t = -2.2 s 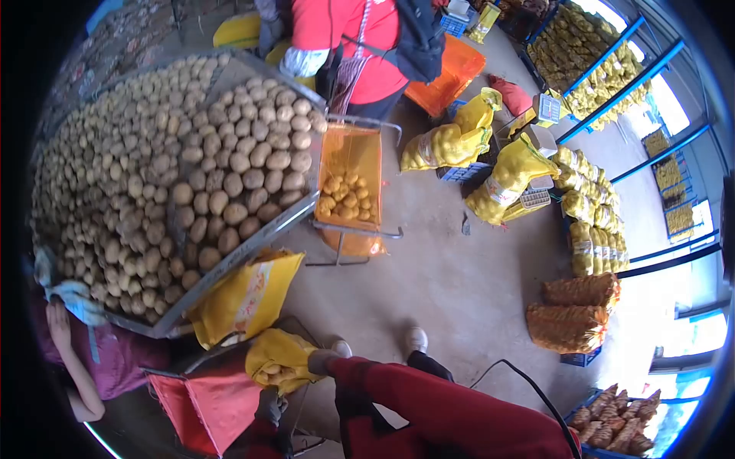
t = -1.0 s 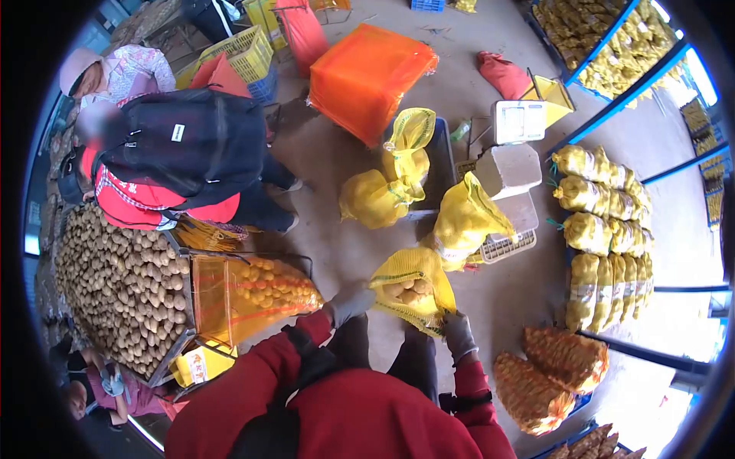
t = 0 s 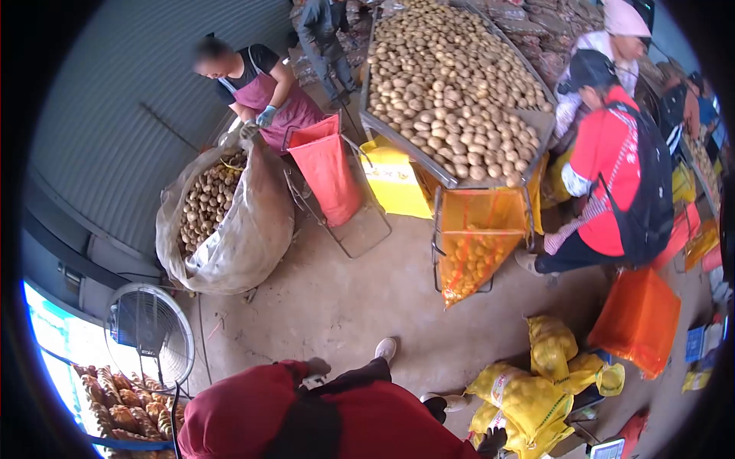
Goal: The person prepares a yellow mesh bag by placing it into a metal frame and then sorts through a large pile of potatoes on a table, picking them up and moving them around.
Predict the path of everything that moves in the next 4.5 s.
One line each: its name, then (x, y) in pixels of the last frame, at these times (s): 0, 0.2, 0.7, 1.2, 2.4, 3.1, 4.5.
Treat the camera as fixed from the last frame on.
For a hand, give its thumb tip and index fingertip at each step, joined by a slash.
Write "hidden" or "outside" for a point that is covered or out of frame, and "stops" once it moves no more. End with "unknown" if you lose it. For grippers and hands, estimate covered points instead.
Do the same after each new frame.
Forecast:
empty yellow mesh bag: (395, 180) (395, 180) (392, 175) (390, 171) (357, 196) (332, 179) (343, 178)
left hand: (326, 374)/(323, 373) (319, 340)/(321, 339) (321, 224)/(326, 225) (357, 184)/(363, 189) (334, 183)/(329, 184) (304, 178)/(311, 175) (310, 166)/(314, 170)
right hand: (508, 420)/(505, 418) (459, 337)/(460, 335) (408, 171)/(413, 171) (380, 181)/(382, 178) (348, 184)/(353, 185) (305, 177)/(314, 178) (311, 161)/(322, 161)

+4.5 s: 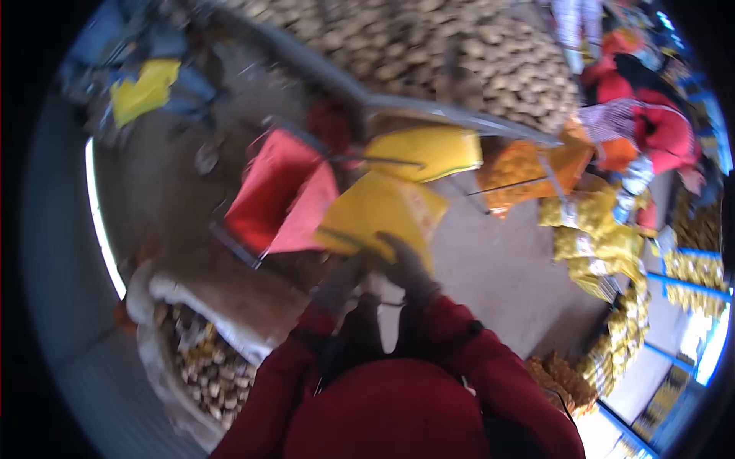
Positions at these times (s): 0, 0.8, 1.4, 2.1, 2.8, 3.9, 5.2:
empty yellow mesh bag: (381, 216) (374, 219) (372, 190) (358, 198) (376, 185) (372, 187) (357, 229)
left hand: (364, 257)/(367, 254) (347, 216)/(337, 205) (332, 173)/(329, 162) (342, 178)/(342, 164) (348, 174)/(345, 166) (336, 180)/(339, 172) (332, 262)/(307, 285)
right hand: (373, 256)/(379, 235) (397, 210)/(397, 207) (396, 194)/(400, 192) (392, 206)/(386, 199) (404, 197)/(402, 185) (407, 172)/(407, 173) (393, 227)/(396, 230)

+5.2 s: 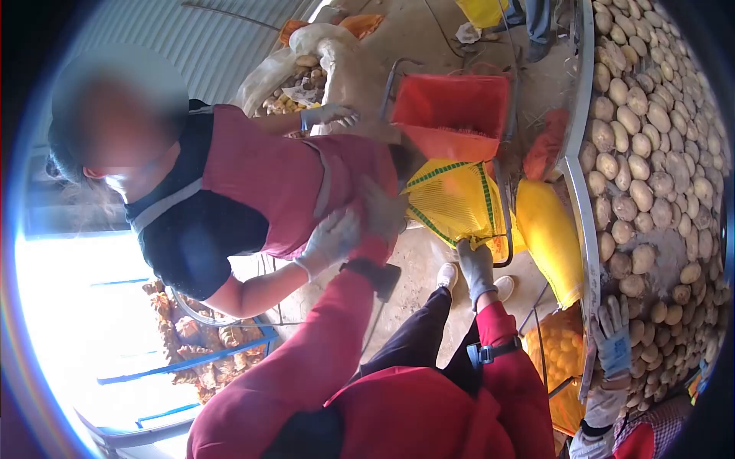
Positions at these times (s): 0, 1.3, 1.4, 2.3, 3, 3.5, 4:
empty yellow mesh bag: (454, 204) (452, 197) (452, 199) (462, 192) (464, 200) stops
metal bag-holder frame: (454, 227) (449, 220) (450, 220) (463, 215) (456, 214) stops
left hand: (408, 190)/(378, 176) (395, 247)/(406, 251) (399, 245)/(409, 251) (428, 229)/(443, 232) (407, 246)/(406, 225) (571, 268)/(580, 255) (644, 266)/(661, 260)
right hand: (463, 240)/(463, 244) (461, 222)/(471, 207) (452, 240)/(461, 230) (452, 254)/(453, 241) (509, 357)/(520, 342) (591, 369)/(603, 360) (627, 375)/(634, 367)

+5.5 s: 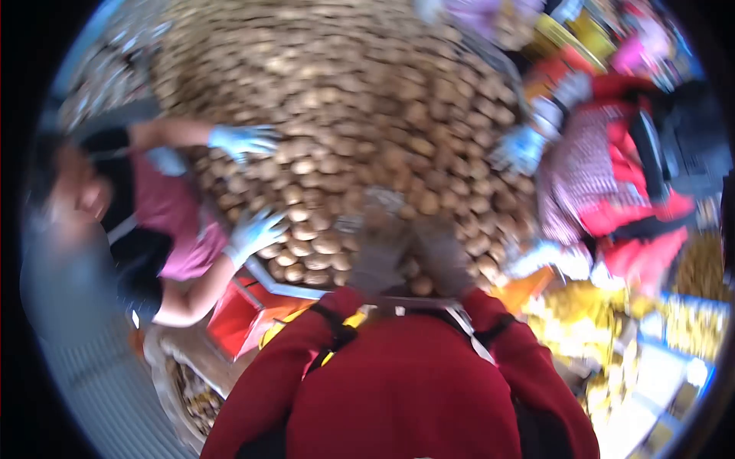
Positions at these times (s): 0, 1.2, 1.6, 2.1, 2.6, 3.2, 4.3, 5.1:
handful of potatoes: hidden hidden hidden hidden (446, 220) (438, 241) (429, 283) (427, 279)
left hand: (409, 270)/(408, 232) (383, 181)/(377, 166) (373, 229)/(371, 211) (328, 233)/(317, 216) (374, 195)/(371, 187) (411, 226)/(397, 195) (314, 180)/(306, 179) (323, 243)/(319, 224)
right hand: (417, 247)/(419, 226) (441, 282)/(437, 273) (395, 171)/(395, 156) (379, 126)/(367, 114) (437, 221)/(434, 207) (436, 220)/(422, 216) (427, 273)/(418, 269) (425, 259)/(414, 263)

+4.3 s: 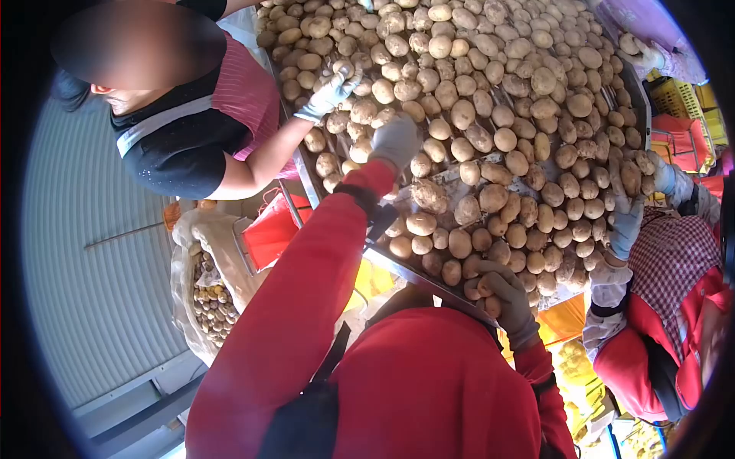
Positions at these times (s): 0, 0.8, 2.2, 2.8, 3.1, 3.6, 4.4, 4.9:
left hand: (413, 132)/(405, 126) (400, 206)/(404, 184) (290, 279)/(295, 271) (442, 211)/(466, 197) (439, 218)/(448, 200) (458, 251)/(468, 221) (447, 174)/(451, 146) (490, 131)/(491, 109)
right hand: (487, 285)/(480, 276) (494, 274)/(480, 269) (412, 304)/(415, 294) (490, 308)/(492, 300) (489, 298)/(488, 281) (479, 285)/(472, 267) (465, 269)/(459, 250) (482, 108)/(477, 88)

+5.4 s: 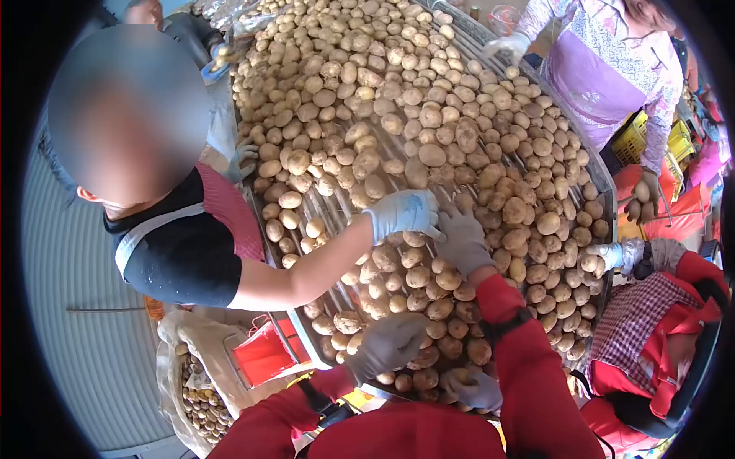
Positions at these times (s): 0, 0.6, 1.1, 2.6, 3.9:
pale oval potato: hidden hidden hidden (395, 239) (315, 396)
left hand: (421, 331)/(425, 317) (483, 148)/(479, 132) (446, 263)/(443, 250) (403, 264)/(401, 242) (315, 401)/(319, 388)
right hand: (432, 231)/(437, 216) (476, 271)/(475, 262) (491, 222)/(500, 213) (433, 169)/(435, 148) (329, 403)/(319, 397)

